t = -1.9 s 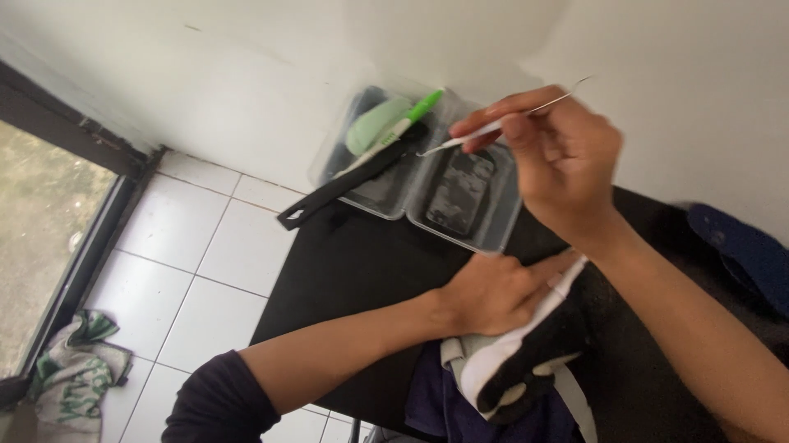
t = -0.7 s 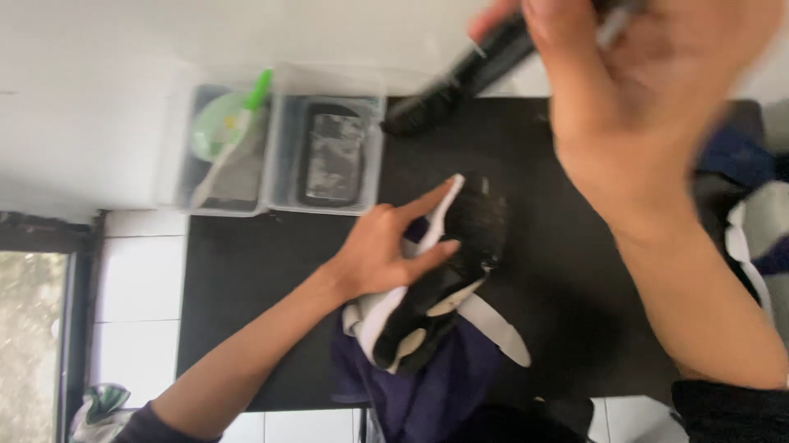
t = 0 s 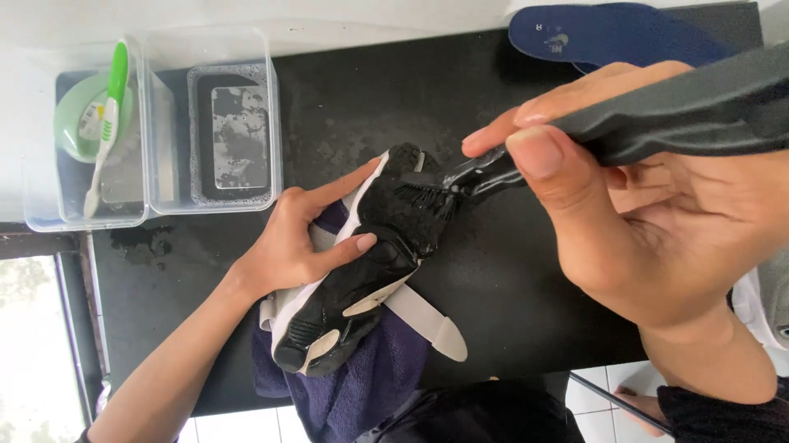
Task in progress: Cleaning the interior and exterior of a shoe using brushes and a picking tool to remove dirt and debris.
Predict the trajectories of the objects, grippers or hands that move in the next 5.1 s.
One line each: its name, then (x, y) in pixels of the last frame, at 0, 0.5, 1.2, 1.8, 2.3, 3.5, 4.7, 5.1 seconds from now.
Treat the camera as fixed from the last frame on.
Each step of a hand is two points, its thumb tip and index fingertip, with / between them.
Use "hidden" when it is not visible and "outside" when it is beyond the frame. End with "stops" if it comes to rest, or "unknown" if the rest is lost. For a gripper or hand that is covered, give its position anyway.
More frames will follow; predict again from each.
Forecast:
black and white sneaker: (361, 261) (361, 260) (323, 304) (328, 304) (355, 245) (370, 235) (389, 230) (387, 232)
black long-handled brush: (629, 126) (613, 124) outside (123, 195) stops
white double-ended metal pick: hidden hidden outside (136, 186) (510, 157) (548, 138) (547, 191) (552, 193)
left hand: (372, 237)/(376, 161) (370, 237)/(378, 161) (354, 254)/(355, 197) (365, 238)/(327, 242) (370, 224)/(370, 148) (383, 219)/(375, 136) (383, 234)/(382, 157) (382, 236)/(382, 162)
right hand: (528, 133)/(604, 210) (514, 128)/(632, 224) outside (209, 183)/(106, 146) (505, 163)/(489, 145) (532, 157)/(551, 109) (505, 179)/(486, 168) (507, 178)/(488, 171)

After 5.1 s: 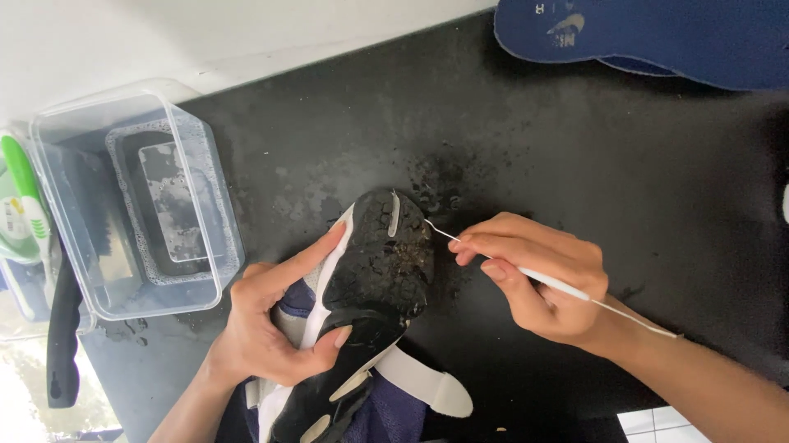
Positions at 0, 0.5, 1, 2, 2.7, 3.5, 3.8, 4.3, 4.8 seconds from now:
white double-ended metal pick: (549, 281) (565, 278) (558, 279) (554, 278) (562, 279) (576, 269) (563, 273) (556, 282) (570, 279)
right hand: (489, 259)/(466, 243) (505, 259)/(475, 248) (500, 262)/(472, 247) (500, 262)/(472, 250) (501, 264)/(466, 259) (516, 260)/(482, 263) (504, 263)/(470, 261) (494, 266)/(462, 256) (510, 258)/(481, 253)

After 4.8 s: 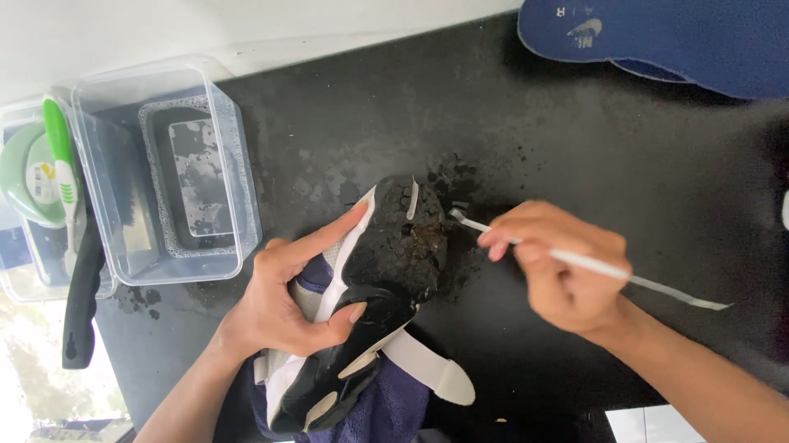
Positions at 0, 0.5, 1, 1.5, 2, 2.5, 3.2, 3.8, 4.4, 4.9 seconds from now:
white double-ended metal pick: (583, 262) (570, 270) (575, 262) (578, 261) (572, 268) (587, 258) (568, 267) (574, 263) (541, 279) (565, 269)
right hand: (527, 240)/(497, 238) (512, 246)/(480, 239) (520, 238)/(487, 232) (520, 240)/(488, 233) (512, 243)/(480, 249) (529, 234)/(494, 234) (509, 242)/(484, 231) (513, 241)/(483, 249) (483, 268)/(460, 244) (502, 256)/(471, 256)

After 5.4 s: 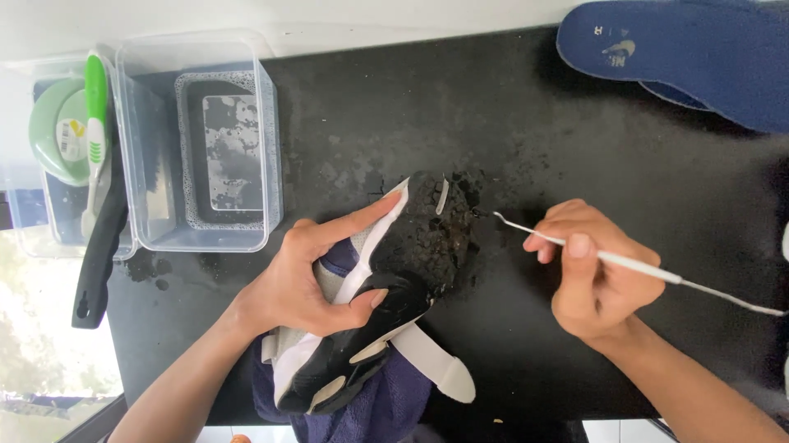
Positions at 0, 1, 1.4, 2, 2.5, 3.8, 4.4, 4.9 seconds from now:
white double-ended metal pick: (630, 263) (631, 271) (612, 275) (611, 267) (618, 269) (565, 307) (570, 283) (576, 281)
right hand: (578, 235)/(540, 239) (581, 243)/(542, 243) (555, 256)/(524, 256) (554, 240)/(524, 239) (562, 241)/(529, 250) (510, 294)/(484, 276) (516, 271)/(487, 267) (520, 265)/(491, 259)

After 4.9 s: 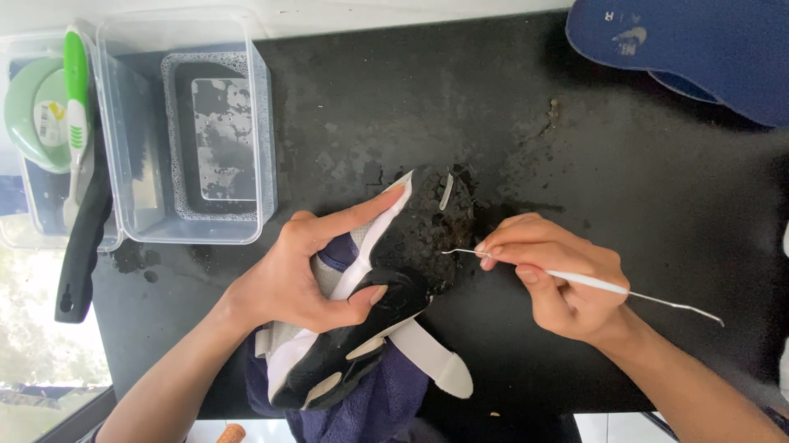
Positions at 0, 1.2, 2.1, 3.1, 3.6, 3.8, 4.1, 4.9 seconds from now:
white double-ended metal pick: (582, 279) (582, 301) (586, 271) (609, 268) (615, 253) (600, 249) (612, 244) (605, 256)
right hand: (524, 262)/(494, 255) (524, 280)/(496, 269) (526, 256)/(499, 247) (549, 255)/(517, 255) (554, 250)/(521, 250) (544, 243)/(511, 243) (552, 243)/(515, 249) (545, 247)/(516, 243)

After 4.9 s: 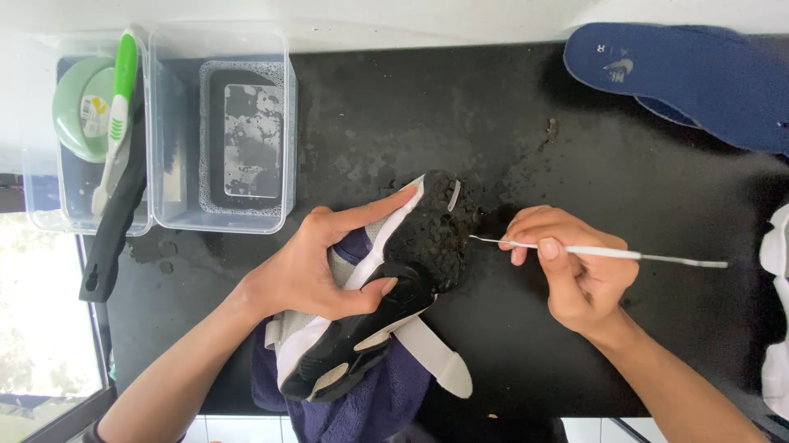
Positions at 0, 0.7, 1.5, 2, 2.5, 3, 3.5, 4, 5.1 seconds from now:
white double-ended metal pick: (597, 251) (594, 251) (595, 249) (588, 259) (584, 262) (587, 260) (594, 253) (591, 256) (597, 249)

